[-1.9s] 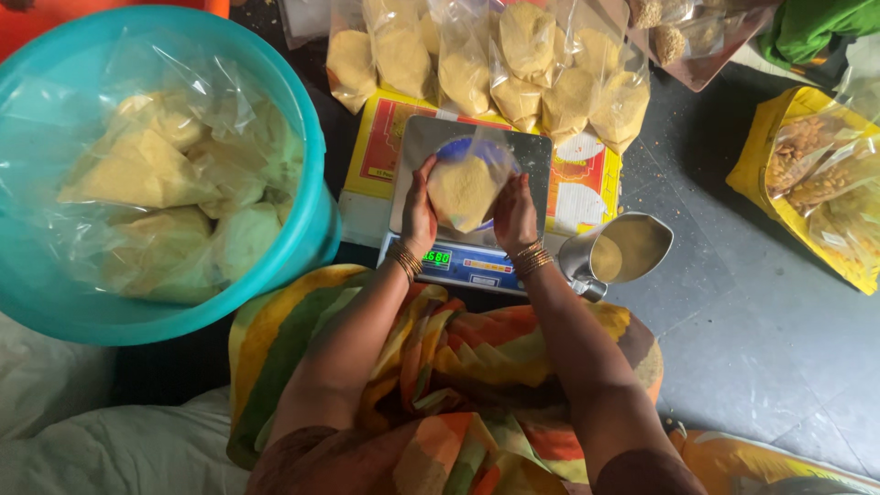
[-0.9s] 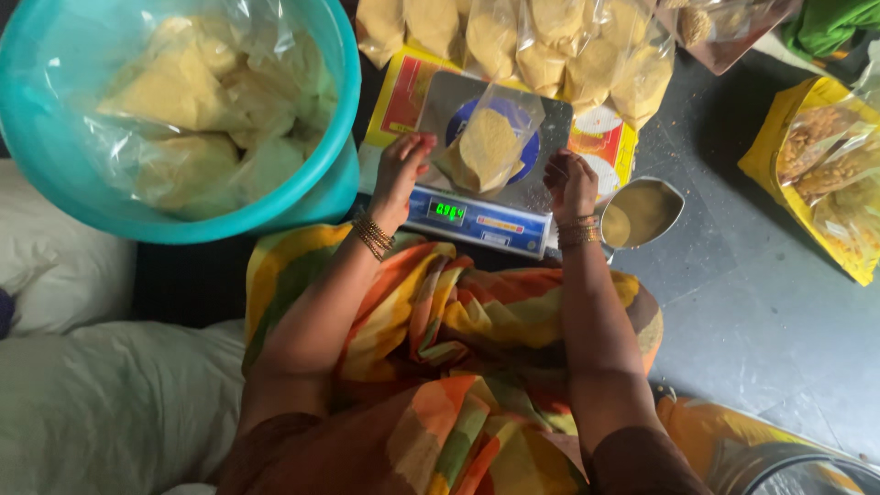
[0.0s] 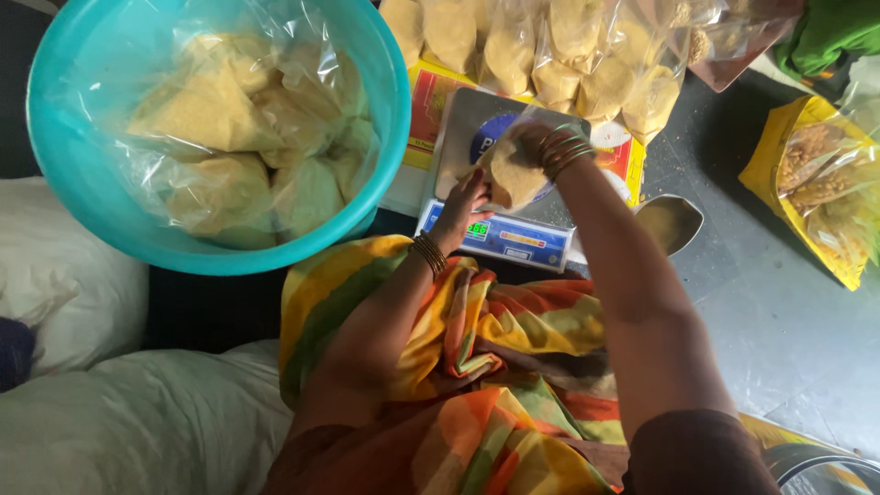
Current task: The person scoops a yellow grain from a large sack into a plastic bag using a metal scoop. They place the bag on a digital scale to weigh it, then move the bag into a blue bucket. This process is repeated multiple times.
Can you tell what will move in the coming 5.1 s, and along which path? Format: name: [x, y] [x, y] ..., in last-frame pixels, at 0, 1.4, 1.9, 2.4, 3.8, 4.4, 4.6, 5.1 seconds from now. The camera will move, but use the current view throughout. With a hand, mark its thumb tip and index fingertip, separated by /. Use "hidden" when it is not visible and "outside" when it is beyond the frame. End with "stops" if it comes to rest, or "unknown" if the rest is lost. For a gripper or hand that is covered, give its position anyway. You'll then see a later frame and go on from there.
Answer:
left hand: [478, 172]/[480, 171] [452, 170]/[461, 177] [459, 165]/[472, 170] [476, 169]/[487, 163] [446, 159]/[459, 164] [479, 172]/[480, 178] [482, 169]/[486, 174] [459, 160]/[470, 165]
right hand: [513, 157]/[516, 141] [676, 196]/[665, 201] [601, 151]/[598, 143] [491, 169]/[490, 164] [639, 211]/[647, 208] [511, 175]/[504, 143] [506, 191]/[493, 157] [562, 139]/[554, 135]

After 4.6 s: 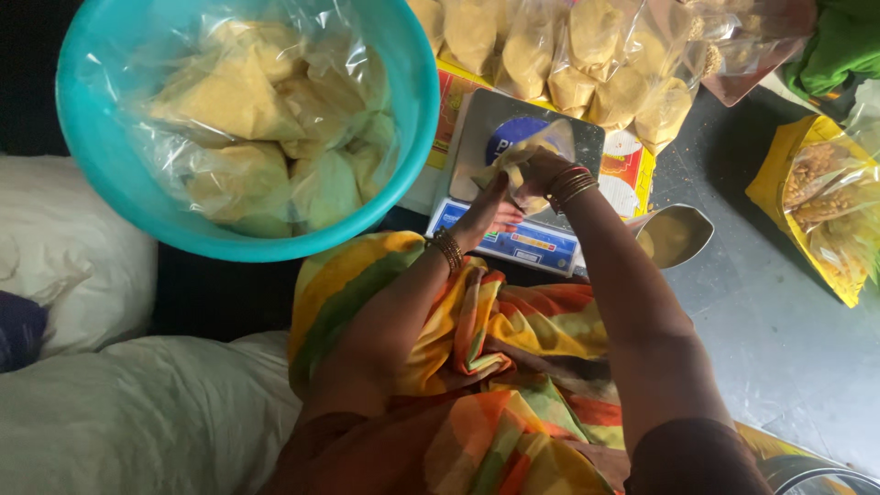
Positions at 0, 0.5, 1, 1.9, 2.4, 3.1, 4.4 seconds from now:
clear plastic bag of yellow grain: [524, 170] [535, 176] [535, 176] [525, 169] [535, 175] [541, 175] outside
left hand: [501, 173]/[503, 178] [478, 164]/[487, 169] [461, 162]/[472, 169] [511, 203]/[516, 207] [485, 188]/[492, 188] [489, 191]/[496, 193] [484, 164]/[482, 156]
right hand: [521, 196]/[510, 162] [585, 147]/[576, 143] [682, 223]/[680, 216] [524, 187]/[521, 172] [605, 162]/[601, 153] [659, 209]/[661, 188] [598, 20]/[596, 14]

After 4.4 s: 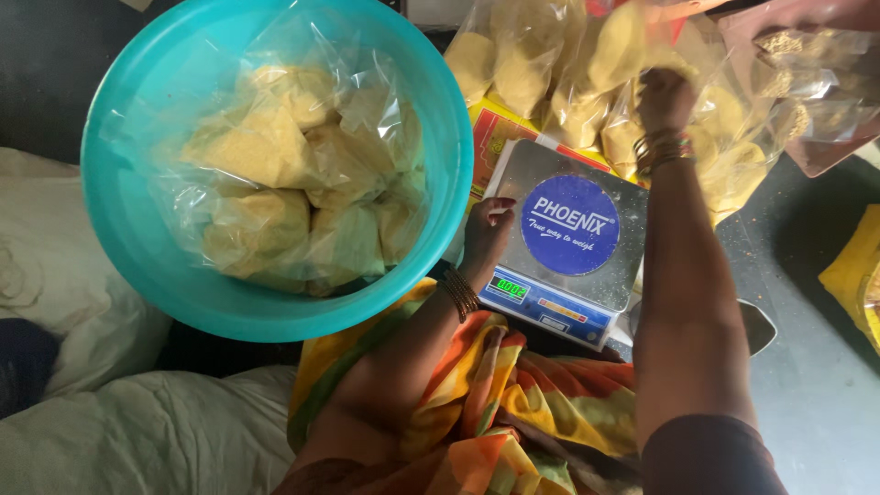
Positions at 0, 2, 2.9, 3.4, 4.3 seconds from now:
clear plastic bag of yellow grain: [622, 48] [616, 126] stops
clear plastic bag of yellow grain: [254, 146] [262, 188] [555, 357] [585, 260] [577, 238]
left hand: [513, 213]/[512, 204] [201, 32]/[204, 57] [627, 349]/[629, 350] [577, 267]/[581, 253] [543, 268]/[542, 216]
right hand: [650, 73]/[648, 66] [609, 289]/[600, 282] [564, 366]/[557, 298] [569, 274]/[606, 239] [601, 270]/[615, 231]

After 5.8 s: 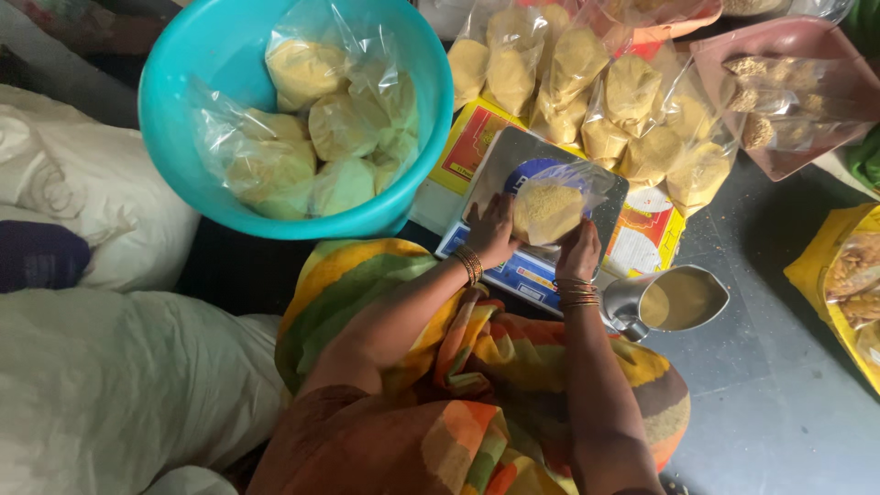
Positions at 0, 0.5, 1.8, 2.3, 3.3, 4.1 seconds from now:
clear plastic bag of yellow grain: [549, 209] [524, 206] [524, 206] [536, 214] [540, 224] [543, 229]
left hand: [518, 241]/[510, 193] [324, 207]/[263, 174] [350, 211]/[323, 209] [541, 169]/[533, 165] [545, 194]/[552, 187] [555, 184]/[564, 183]
right hand: [591, 222]/[578, 220] [536, 241]/[528, 236] [479, 320]/[478, 315] [470, 310]/[468, 309] [559, 214]/[567, 218] [547, 213]/[554, 217]

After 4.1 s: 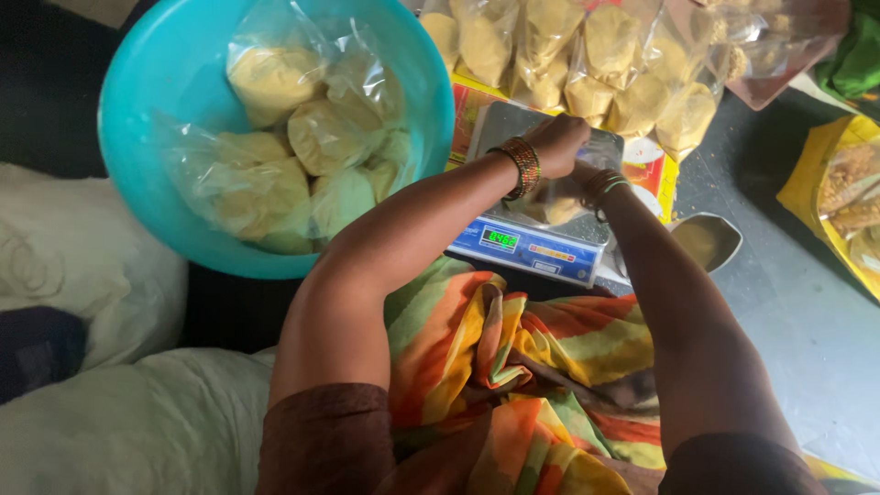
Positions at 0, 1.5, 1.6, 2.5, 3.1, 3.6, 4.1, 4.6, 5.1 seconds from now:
clear plastic bag of yellow grain: [553, 201] [567, 191] [567, 191] [554, 189] [545, 193] [545, 193] [545, 193] [545, 193] [539, 188]
left hand: [564, 152]/[572, 150] [479, 81]/[472, 64] [477, 77]/[472, 58] [491, 63]/[495, 50] [464, 65]/[464, 57] [453, 102]/[442, 92] unknown
right hand: [554, 184]/[560, 187] [689, 234]/[693, 232] [691, 232]/[696, 232] [570, 173]/[555, 173] [684, 124]/[687, 145] [737, 226]/[725, 232] [686, 223]/[691, 218] [571, 165]/[565, 153] [563, 170]/[560, 166]

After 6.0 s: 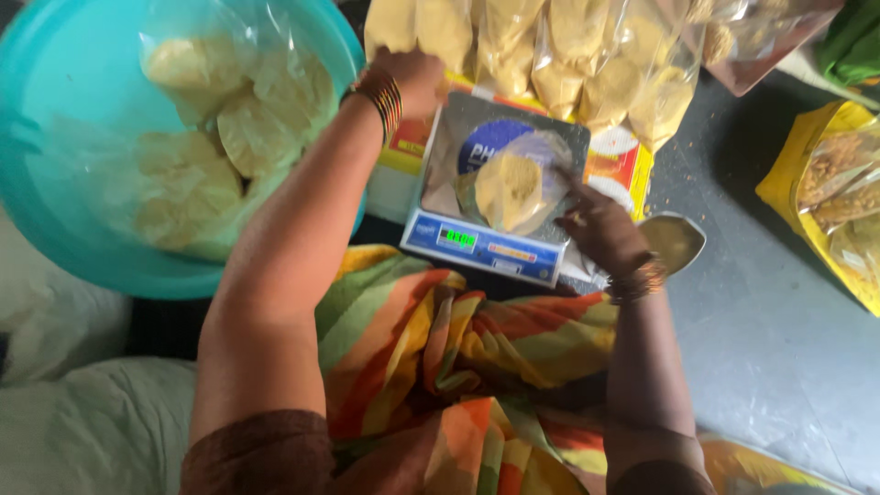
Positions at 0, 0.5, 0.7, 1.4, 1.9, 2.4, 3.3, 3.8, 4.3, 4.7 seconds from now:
clear plastic bag of yellow grain: [510, 188] [539, 208] [624, 132] [617, 52] stops
clear plastic bag of yellow grain: [186, 202] [186, 202] [186, 202] [186, 202] [186, 202] [204, 188] [188, 130] [420, 151] [534, 197] [528, 190]
left hand: [440, 106]/[432, 88] [446, 143]/[442, 120] [445, 144]/[439, 123] [443, 138]/[433, 119] outside [145, 157]/[137, 139] outside/[142, 36] [370, 5]/[386, 30] [524, 166]/[534, 173] [480, 161]/[492, 181]
right hand: [562, 222]/[564, 177] [604, 158]/[597, 158] [699, 89]/[680, 95] [583, 140]/[590, 122] [546, 241]/[543, 236] [538, 239]/[537, 234] [524, 243]/[522, 240] [507, 252]/[506, 212] [503, 237]/[523, 196] [529, 221]/[555, 186]

